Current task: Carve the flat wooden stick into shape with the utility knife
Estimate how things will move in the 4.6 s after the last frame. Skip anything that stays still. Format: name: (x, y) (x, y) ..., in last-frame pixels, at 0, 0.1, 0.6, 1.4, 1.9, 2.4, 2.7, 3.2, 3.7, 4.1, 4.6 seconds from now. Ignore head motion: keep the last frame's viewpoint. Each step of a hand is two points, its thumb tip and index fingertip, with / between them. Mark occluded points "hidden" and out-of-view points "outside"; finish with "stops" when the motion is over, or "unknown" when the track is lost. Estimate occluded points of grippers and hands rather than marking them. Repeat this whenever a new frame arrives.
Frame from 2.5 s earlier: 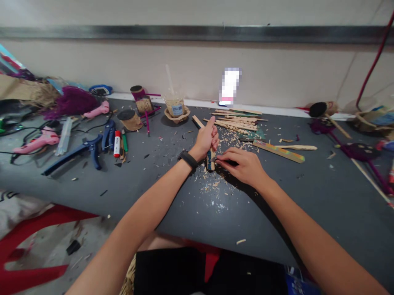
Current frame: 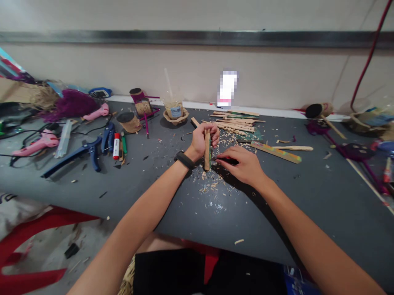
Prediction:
flat wooden stick with green and blue paint: (207, 151) (208, 151) (208, 156) (208, 157) (207, 156) (200, 148) stops
red and black utility knife: (230, 161) (230, 161) (228, 163) (229, 161) (221, 168) (234, 162) stops
left hand: (214, 122)/(210, 132) (215, 124)/(212, 132) (222, 126)/(213, 129) (217, 123)/(212, 133) (219, 131)/(215, 137) (200, 125)/(200, 132) stops
right hand: (218, 160)/(216, 160) (218, 161)/(216, 161) (216, 163)/(214, 163) (215, 160)/(214, 160) (209, 169)/(209, 169) (225, 110)/(228, 100) (229, 83)/(235, 75) (226, 95)/(232, 81) (227, 108)/(225, 97) (227, 98)/(228, 88) (224, 96)/(227, 86)

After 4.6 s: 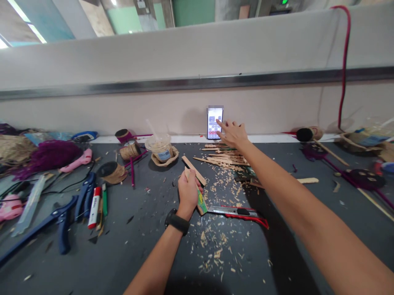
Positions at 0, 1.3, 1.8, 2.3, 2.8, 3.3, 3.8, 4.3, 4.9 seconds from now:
flat wooden stick with green and blue paint: (199, 198) (200, 199) (201, 198) (200, 194) (207, 194) (209, 198) (210, 197) (209, 206) (213, 213)
red and black utility knife: (240, 214) (240, 214) (240, 214) (221, 207) (236, 196) (229, 203) (227, 202) (229, 212) (231, 214)
left hand: (196, 168)/(195, 175) (196, 168)/(196, 176) (196, 169)/(196, 177) (195, 164)/(196, 173) (209, 164)/(212, 173) (211, 165)/(214, 180) (210, 161)/(217, 176) (209, 161)/(212, 181) (214, 163)/(215, 187)
right hand: (215, 131)/(216, 120) (214, 138)/(212, 130) (220, 137)/(219, 127) (213, 209)/(214, 201) (234, 197)/(231, 196) (230, 204)/(231, 211) (230, 207)/(222, 198) (226, 213)/(218, 206) (225, 214)/(223, 212)

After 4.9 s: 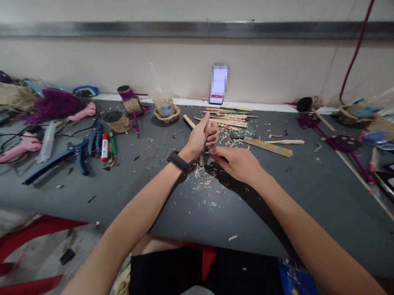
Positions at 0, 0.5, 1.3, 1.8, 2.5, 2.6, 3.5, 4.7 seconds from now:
flat wooden stick with green and blue paint: (204, 153) (205, 152) (205, 153) (206, 154) (206, 154) (206, 155) (203, 149) (205, 145)
red and black utility knife: (219, 156) (215, 157) (231, 154) (229, 153) (229, 153) (229, 154) (216, 153) (223, 157)
left hand: (210, 111)/(208, 130) (209, 108)/(211, 128) (207, 105)/(213, 126) (208, 105)/(212, 126) (207, 104)/(214, 125) (208, 105)/(214, 125) (202, 105)/(208, 126) (215, 108)/(211, 131)
right hand: (214, 155)/(213, 157) (216, 148)/(225, 166) (218, 143)/(222, 153) (217, 143)/(219, 151) (216, 143)/(218, 151) (216, 143)/(218, 151) (219, 142)/(222, 153) (207, 157)/(214, 163)

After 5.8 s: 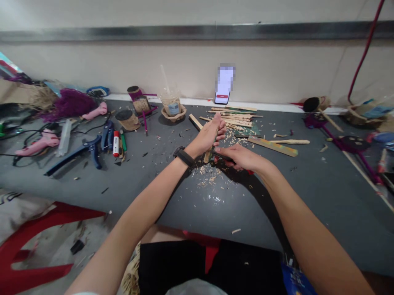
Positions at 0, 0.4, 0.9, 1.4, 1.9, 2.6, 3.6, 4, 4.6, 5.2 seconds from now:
red and black utility knife: (231, 162) (225, 166) (226, 160) (228, 163) (224, 166) (229, 156) (231, 152) (231, 152) (224, 158) (223, 156)
left hand: (223, 109)/(220, 128) (224, 110)/(219, 128) (220, 109)/(218, 124) (222, 112)/(220, 124) (219, 111)/(219, 122) (224, 112)/(223, 126) (214, 108)/(216, 122) (211, 108)/(211, 123) (214, 109)/(209, 124) (218, 109)/(213, 123)
right hand: (213, 149)/(220, 162) (208, 157)/(214, 169) (214, 152)/(224, 163) (214, 151)/(222, 165) (211, 155)/(220, 170) (218, 151)/(226, 162) (218, 149)/(222, 156) (216, 148)/(225, 153) (211, 157)/(217, 163) (210, 157)/(219, 161)

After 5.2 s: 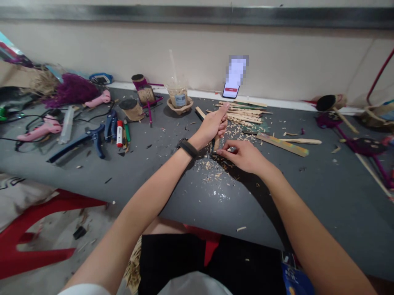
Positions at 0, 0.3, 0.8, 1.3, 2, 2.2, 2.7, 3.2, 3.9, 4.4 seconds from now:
flat wooden stick with green and blue paint: (215, 142) (215, 143) (217, 147) (219, 146) (209, 136) (208, 136) (212, 140) (213, 141) (214, 145) (212, 145)
left hand: (229, 101)/(223, 116) (229, 101)/(223, 116) (237, 106)/(227, 121) (239, 107)/(230, 120) (213, 106)/(210, 115) (208, 107)/(206, 116) (221, 109)/(216, 120) (225, 109)/(218, 120) (226, 107)/(222, 120) (229, 104)/(225, 117)
right hand: (216, 151)/(225, 157) (220, 147)/(229, 152) (222, 147)/(233, 153) (223, 148)/(233, 154) (218, 155)/(226, 160) (221, 146)/(226, 152) (219, 145)/(229, 152) (216, 153)/(224, 157) (217, 155)/(227, 161) (222, 146)/(228, 152)

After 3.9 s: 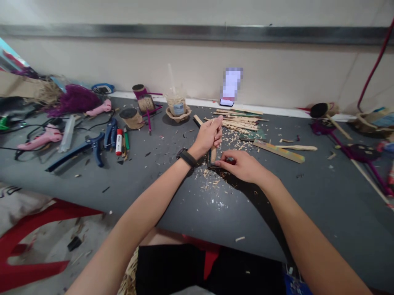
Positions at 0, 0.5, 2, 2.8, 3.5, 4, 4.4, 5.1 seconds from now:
left hand: (222, 116)/(219, 128) (225, 113)/(222, 126) (221, 121)/(207, 132) (219, 117)/(210, 128) (212, 116)/(205, 126) (212, 116)/(203, 126) (214, 116)/(209, 128) (209, 116)/(206, 128)
right hand: (215, 162)/(226, 168) (219, 154)/(226, 160) (214, 160)/(213, 164) (217, 155)/(216, 161) (214, 155)/(212, 160) (213, 164)/(213, 168) (217, 156)/(216, 162) (216, 162)/(219, 170)

